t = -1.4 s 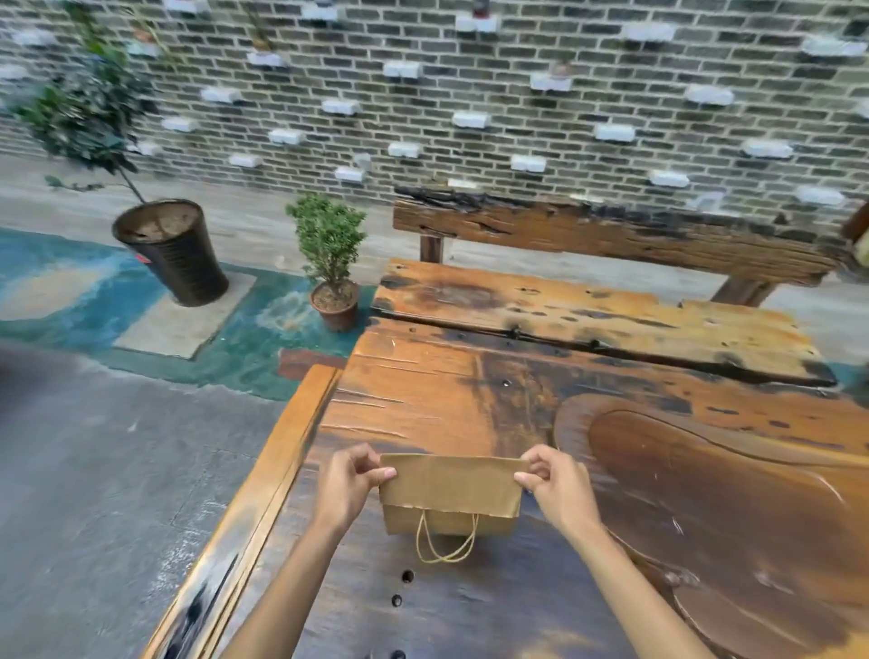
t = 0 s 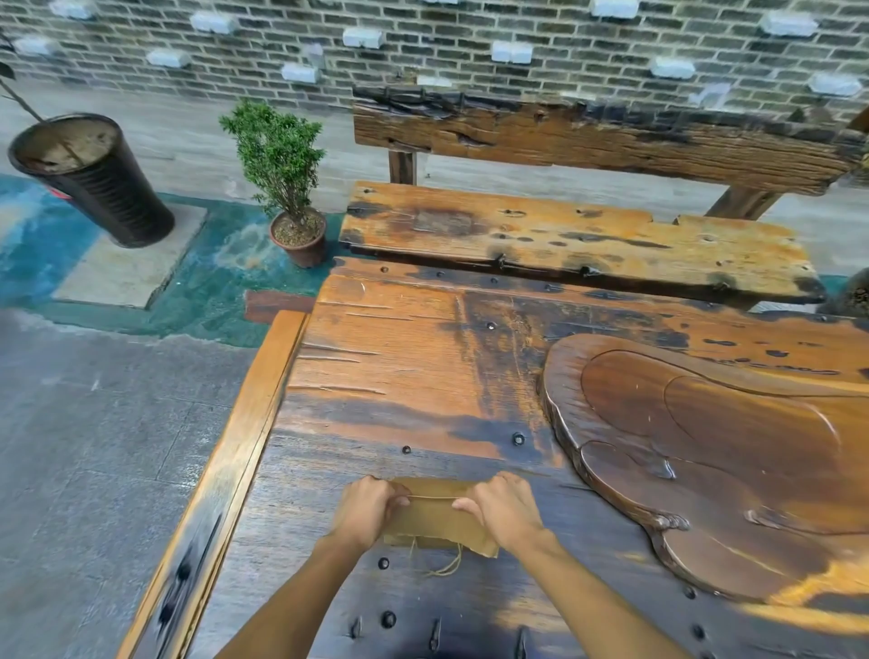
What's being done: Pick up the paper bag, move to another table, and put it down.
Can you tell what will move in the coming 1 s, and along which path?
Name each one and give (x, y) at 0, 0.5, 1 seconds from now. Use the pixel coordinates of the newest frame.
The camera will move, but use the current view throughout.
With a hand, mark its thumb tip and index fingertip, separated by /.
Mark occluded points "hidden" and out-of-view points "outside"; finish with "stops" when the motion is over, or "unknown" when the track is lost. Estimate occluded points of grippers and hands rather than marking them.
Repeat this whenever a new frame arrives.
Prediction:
left hand: (407, 491)/(410, 491) (396, 498)/(398, 501) (371, 489)/(375, 472)
right hand: (459, 497)/(482, 502) (479, 501)/(500, 512) (487, 492)/(494, 449)

